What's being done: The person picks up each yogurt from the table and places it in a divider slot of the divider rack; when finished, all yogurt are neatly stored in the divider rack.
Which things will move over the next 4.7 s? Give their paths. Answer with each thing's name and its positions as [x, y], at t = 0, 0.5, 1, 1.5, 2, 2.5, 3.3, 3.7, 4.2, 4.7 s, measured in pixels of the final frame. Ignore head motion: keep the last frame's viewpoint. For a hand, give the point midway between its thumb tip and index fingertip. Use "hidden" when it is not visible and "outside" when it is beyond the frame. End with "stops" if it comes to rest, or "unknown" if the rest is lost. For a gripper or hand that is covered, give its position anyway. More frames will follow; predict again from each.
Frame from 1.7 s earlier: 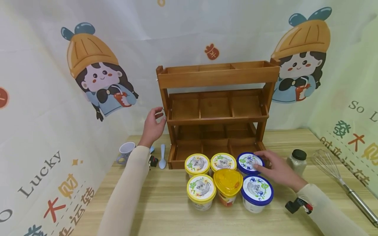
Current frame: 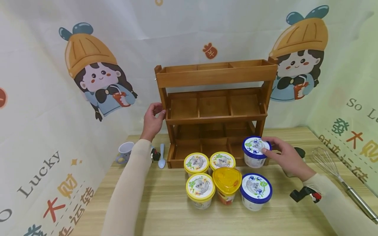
blue-lidded yogurt cup: [256, 152] [248, 141] [243, 144] stops
blue-lidded yogurt cup: [256, 191] [256, 191] [256, 191] [256, 191] [256, 191] [256, 191] [256, 192] [256, 192] [260, 187] [262, 171]
right hand: [252, 142] [245, 132] [239, 137] [238, 140] [242, 139] [247, 146] [247, 173] [251, 179] [254, 171] [257, 157]

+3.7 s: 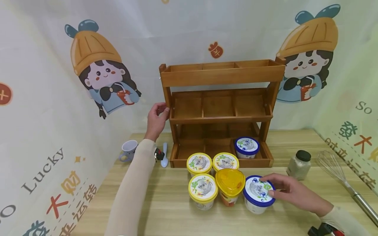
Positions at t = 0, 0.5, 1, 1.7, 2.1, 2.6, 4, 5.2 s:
blue-lidded yogurt cup: [259, 194] [263, 190] [266, 173] [254, 145] [243, 141] [231, 137] [215, 146] [217, 147]
right hand: [254, 181] [258, 173] [261, 159] [251, 135] [240, 131] [229, 129] [213, 139] [224, 149]

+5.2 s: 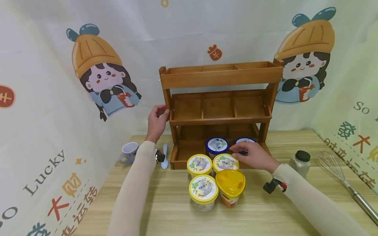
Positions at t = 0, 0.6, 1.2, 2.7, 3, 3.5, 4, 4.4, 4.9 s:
round yellow-rimmed yogurt cup: [226, 165] [225, 164] [226, 165] [229, 155] [226, 149] [209, 140] [189, 139] [182, 141] [182, 146]
right hand: [224, 151] [226, 157] [225, 159] [230, 147] [226, 141] [209, 133] [189, 132] [183, 133] [182, 139]

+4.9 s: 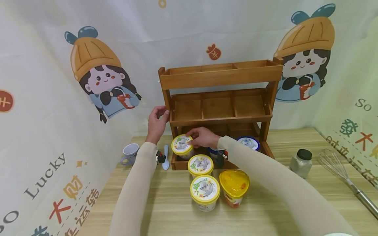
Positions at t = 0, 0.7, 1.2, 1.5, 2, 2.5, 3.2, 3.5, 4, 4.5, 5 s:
yogurt cup with triangular yellow lid: [234, 188] [234, 188] [234, 188] [234, 188] [234, 188] [234, 188] [234, 188] [234, 187] [234, 187] [236, 180] [240, 165]
right hand: [183, 139] [186, 142] [190, 139] [193, 138] [208, 139] [221, 148] [226, 167] [229, 171] [228, 173] [231, 168] [235, 154]

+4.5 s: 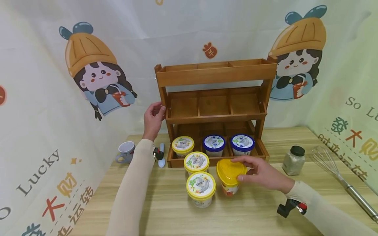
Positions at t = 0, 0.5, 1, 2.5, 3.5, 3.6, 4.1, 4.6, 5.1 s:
yogurt cup with triangular yellow lid: [231, 176] [235, 161] [242, 138] [247, 97] [249, 101] stops
right hand: [226, 165] [231, 151] [236, 130] [241, 90] [245, 103] [247, 104] [248, 116] [230, 137] [210, 160]

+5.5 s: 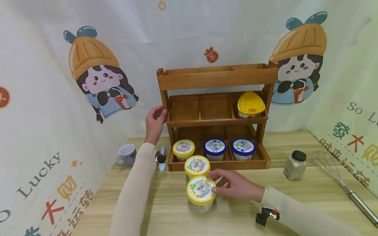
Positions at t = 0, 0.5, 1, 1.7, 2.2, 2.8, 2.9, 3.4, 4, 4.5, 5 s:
round yellow-rimmed yogurt cup: [201, 193] [200, 193] [202, 195] [208, 176] [213, 153] [213, 124] [214, 119] [214, 107] stops
right hand: [204, 179] [199, 184] [202, 185] [208, 167] [213, 147] [213, 123] [214, 119] [213, 108] [212, 108] [214, 113] [216, 126]

